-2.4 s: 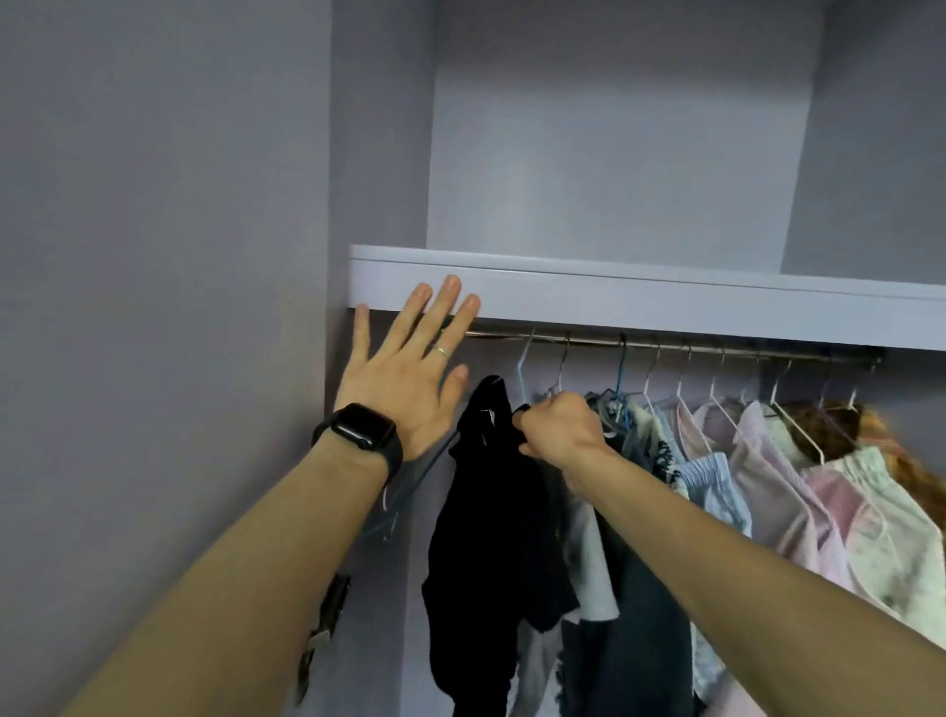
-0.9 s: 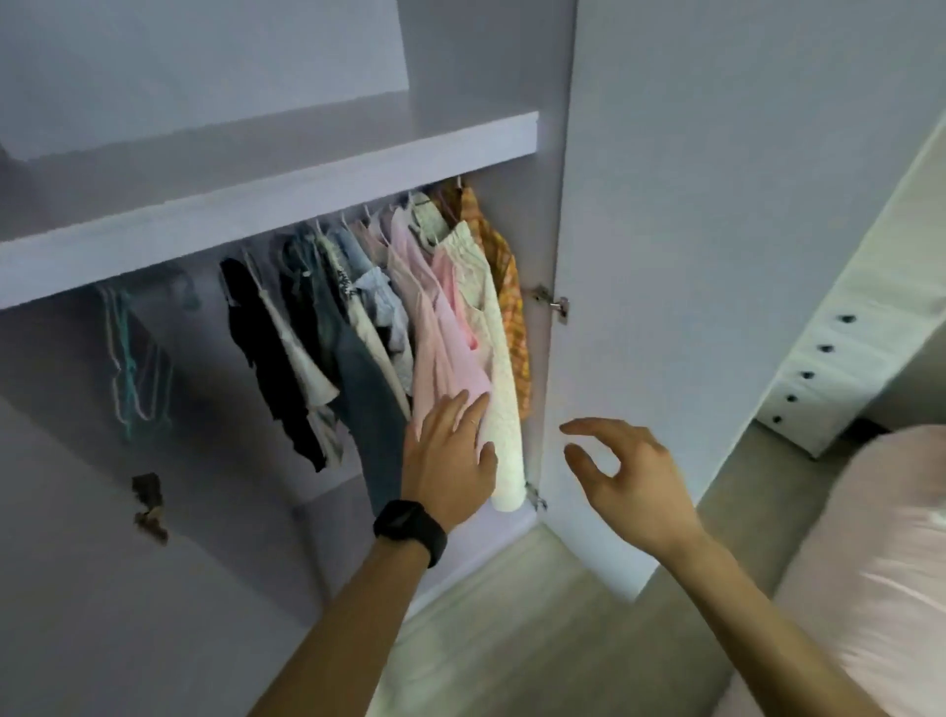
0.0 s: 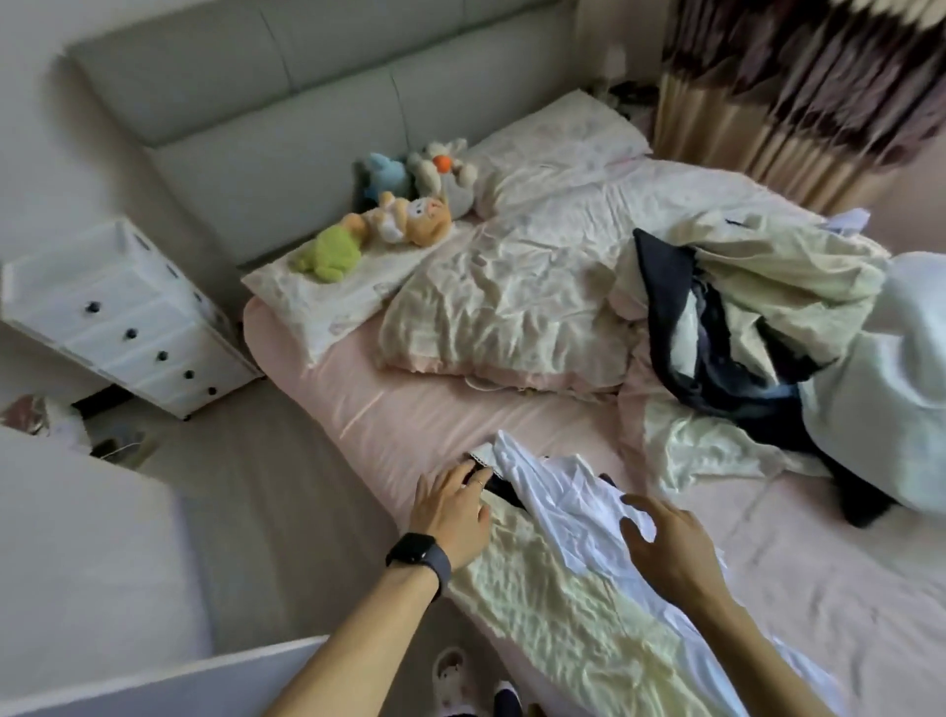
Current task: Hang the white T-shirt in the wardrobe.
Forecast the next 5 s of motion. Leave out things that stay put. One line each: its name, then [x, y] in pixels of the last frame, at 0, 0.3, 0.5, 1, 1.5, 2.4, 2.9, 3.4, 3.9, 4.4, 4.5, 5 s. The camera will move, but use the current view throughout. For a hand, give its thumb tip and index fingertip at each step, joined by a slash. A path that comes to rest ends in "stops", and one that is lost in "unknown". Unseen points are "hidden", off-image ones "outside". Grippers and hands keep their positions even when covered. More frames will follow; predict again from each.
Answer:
white T-shirt with cat print: [606, 540] [606, 540] [606, 540] [628, 539] [605, 508] [506, 535] outside hidden hidden hidden hidden hidden
left hand: [484, 502]/[491, 463] [500, 494]/[505, 461] [496, 494]/[498, 458] [500, 501]/[496, 466] [519, 415]/[520, 397] [507, 368]/[508, 341] [170, 679]/[198, 584] unknown
right hand: [623, 524]/[621, 503] [607, 514]/[618, 498] [578, 501]/[592, 481] [585, 502]/[585, 495] [614, 422]/[622, 421] [523, 430]/[556, 402] [387, 579]/[320, 437] outside unknown

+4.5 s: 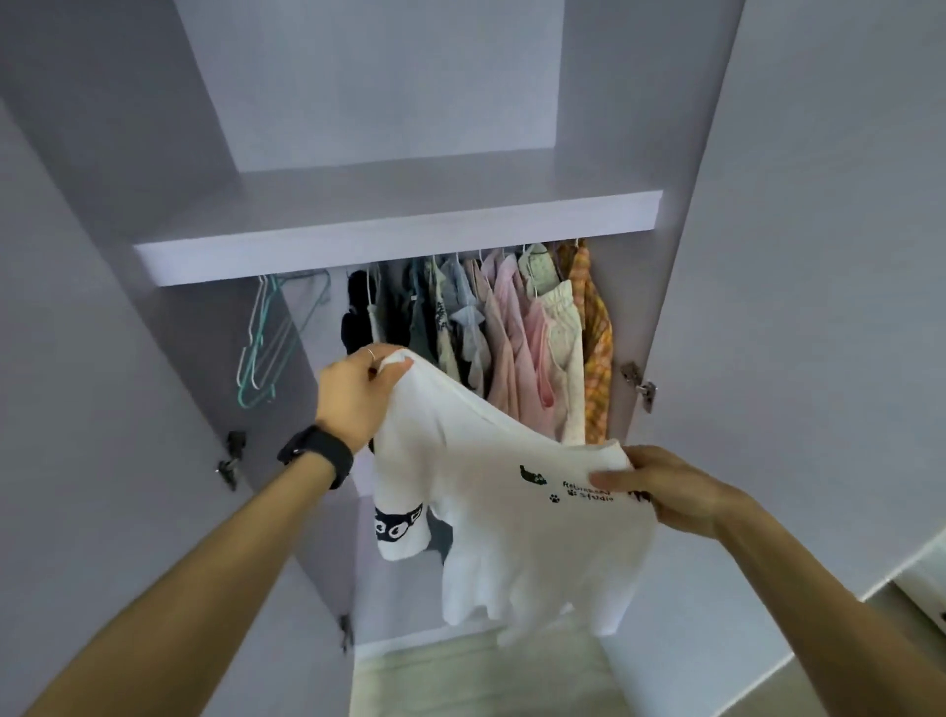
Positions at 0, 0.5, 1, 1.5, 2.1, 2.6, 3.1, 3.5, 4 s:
white T-shirt with cat print: [510, 510] [404, 546] [375, 552] [407, 538] [376, 560] [348, 546] [217, 509] [211, 515] [204, 518]
left hand: [401, 356]/[401, 350] [283, 390]/[277, 397] [292, 424]/[298, 426] [271, 436]/[268, 439] [374, 434]/[371, 416] [317, 436]/[321, 425] [129, 438]/[115, 435] [119, 416]/[98, 391] [129, 414]/[115, 386]
right hand: [590, 488]/[578, 473] [503, 445]/[533, 452] [464, 434]/[478, 433] [481, 411]/[527, 423] [404, 438]/[400, 431] [342, 448]/[335, 437] [291, 385]/[291, 364] [244, 376]/[264, 369] [228, 389]/[232, 391]

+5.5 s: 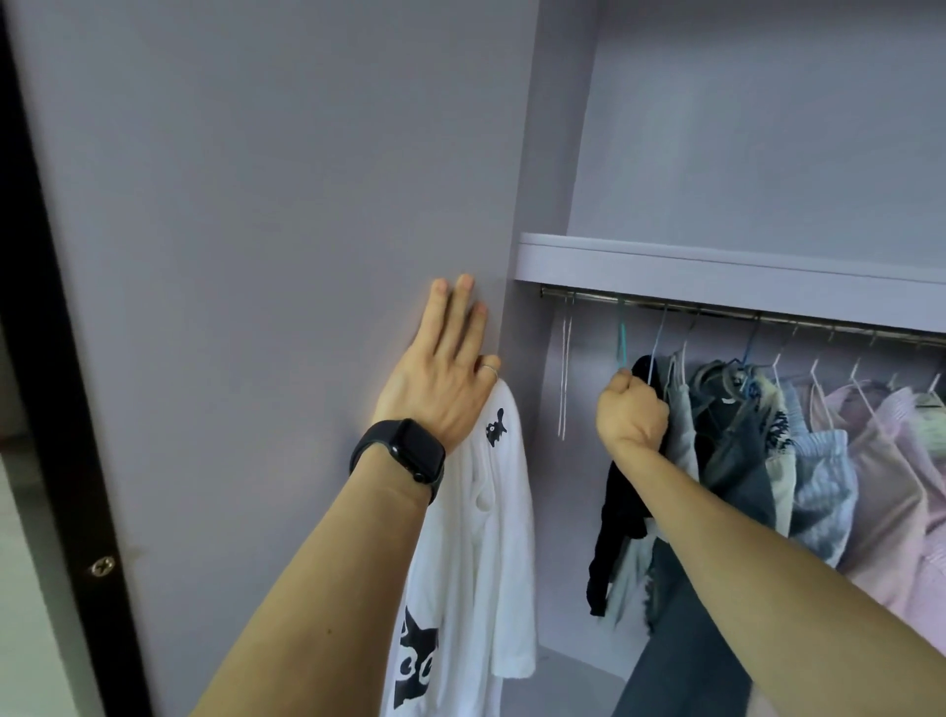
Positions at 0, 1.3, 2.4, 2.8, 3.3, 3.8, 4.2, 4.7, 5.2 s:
white T-shirt with cat print: [470, 554] outside outside outside outside outside outside outside outside
teal clothes hanger: [622, 362] outside outside outside outside outside outside outside outside
left hand: [487, 373]/[482, 341] outside outside outside outside outside outside outside outside/[910, 383]
right hand: [632, 370]/[617, 387] outside outside outside outside outside outside outside outside

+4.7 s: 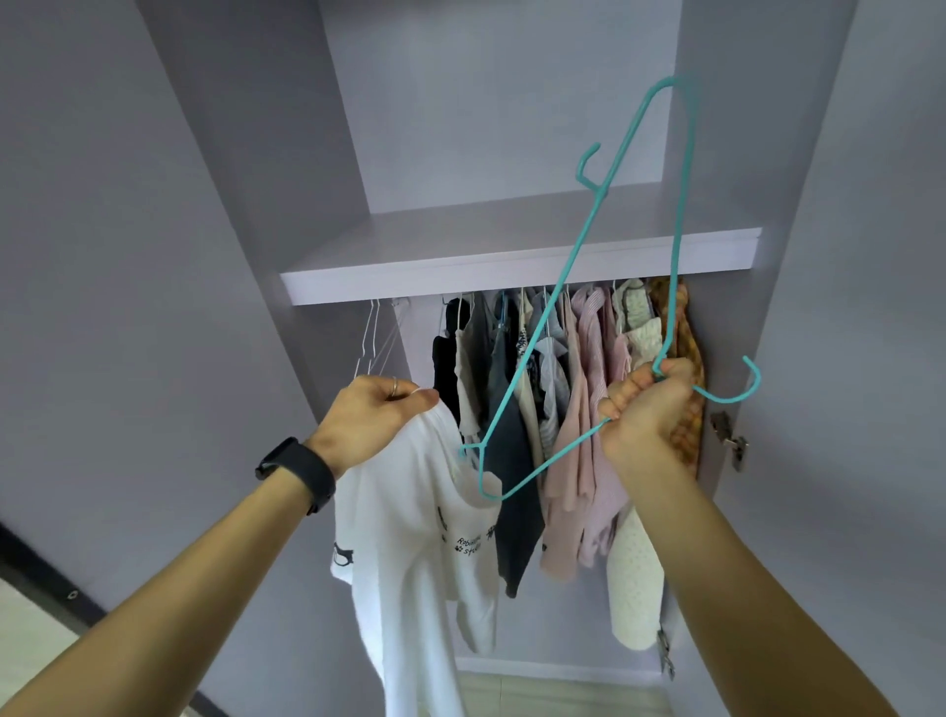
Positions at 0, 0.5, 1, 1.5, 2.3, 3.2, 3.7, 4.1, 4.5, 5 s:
white T-shirt with cat print: [417, 547] [424, 542] [422, 544] [430, 522] [488, 538] [489, 555] [452, 561] [472, 549] [465, 553] [437, 542]
teal clothes hanger: [606, 318] [585, 314] [551, 358] [487, 397] [457, 416] [465, 404] [437, 421] [445, 414] [432, 408] [360, 401]
left hand: [438, 390]/[424, 419] [407, 369]/[394, 394] [417, 362]/[401, 386] [360, 335]/[360, 359] [395, 383]/[392, 405] [456, 404]/[460, 407] [449, 403]/[439, 422] [455, 405]/[450, 415] [444, 395]/[441, 393] [314, 388]/[328, 339]
right hand: [650, 366]/[649, 388] [624, 353]/[623, 377] [594, 382]/[599, 404] [561, 420]/[558, 449] [465, 389]/[497, 416] [481, 383]/[487, 410] [546, 422]/[546, 444] [552, 446]/[542, 434] [525, 450]/[535, 454] [421, 445]/[426, 456]

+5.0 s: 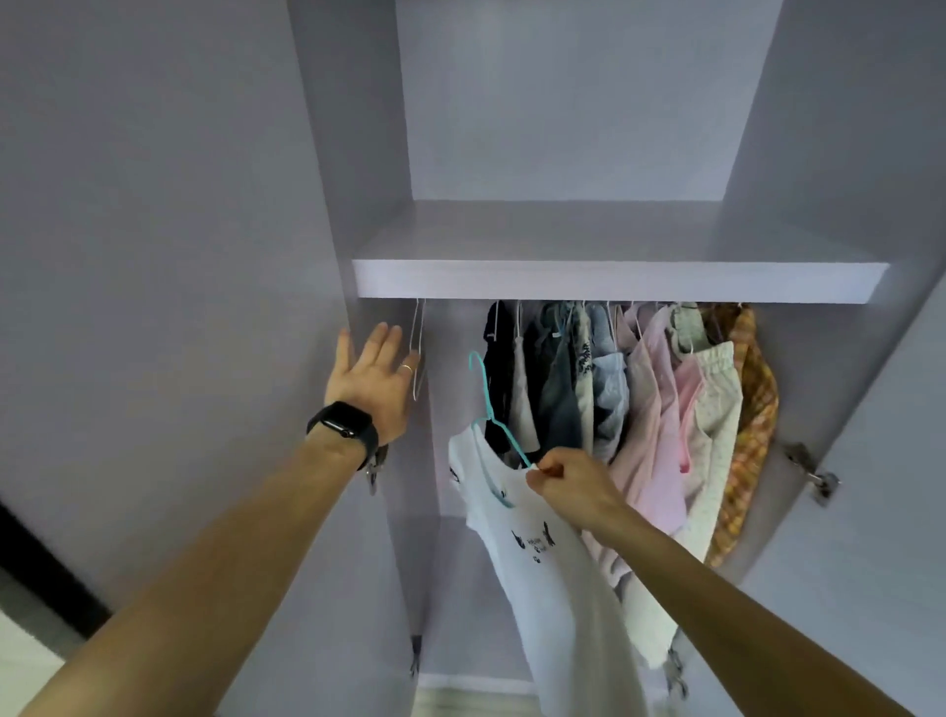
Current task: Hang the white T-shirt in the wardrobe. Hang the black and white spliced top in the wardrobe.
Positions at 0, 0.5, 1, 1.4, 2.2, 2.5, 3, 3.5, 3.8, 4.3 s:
white T-shirt with cat print: [547, 584] [461, 499] [449, 454] [448, 447] [477, 437] stops
teal clothes hanger: [495, 426] [468, 376] [469, 328] stops
left hand: [399, 399]/[415, 343] [410, 314]/[411, 257] [415, 310]/[417, 267] [416, 310]/[416, 269] [494, 415]/[494, 374] [677, 638]/[686, 587] outside unknown
right hand: [528, 472]/[535, 486] [466, 411]/[468, 424] [460, 350]/[458, 363] [456, 367]/[470, 363] [573, 445]/[567, 419] outside/[766, 674] unknown

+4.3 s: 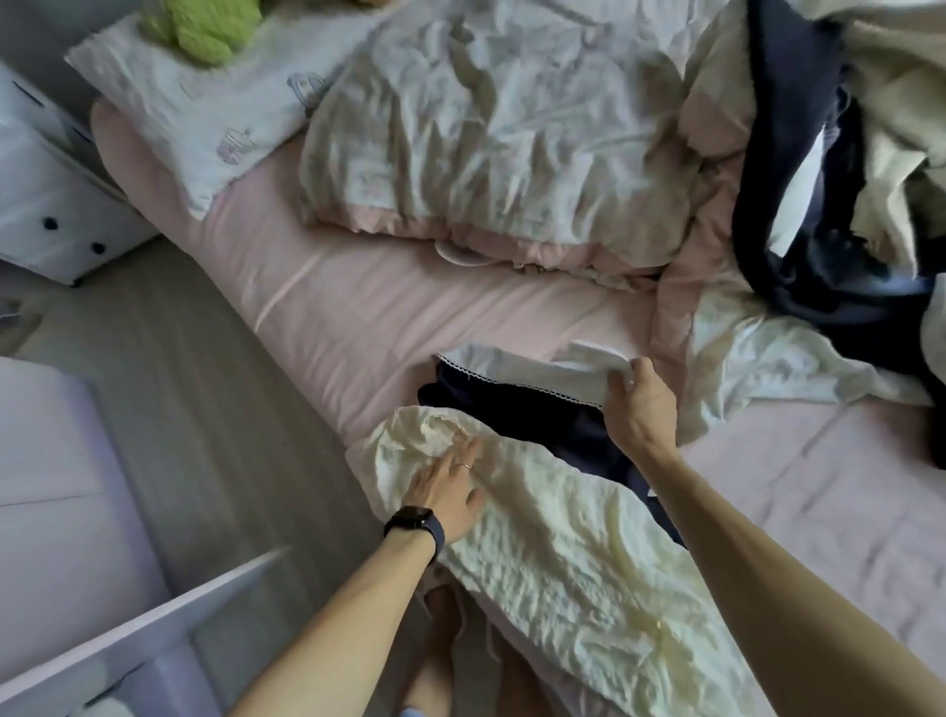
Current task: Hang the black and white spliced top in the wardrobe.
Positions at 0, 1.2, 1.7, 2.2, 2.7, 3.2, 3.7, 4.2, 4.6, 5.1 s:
black top with white collar: [547, 414] hidden outside hidden hidden hidden hidden hidden hidden hidden

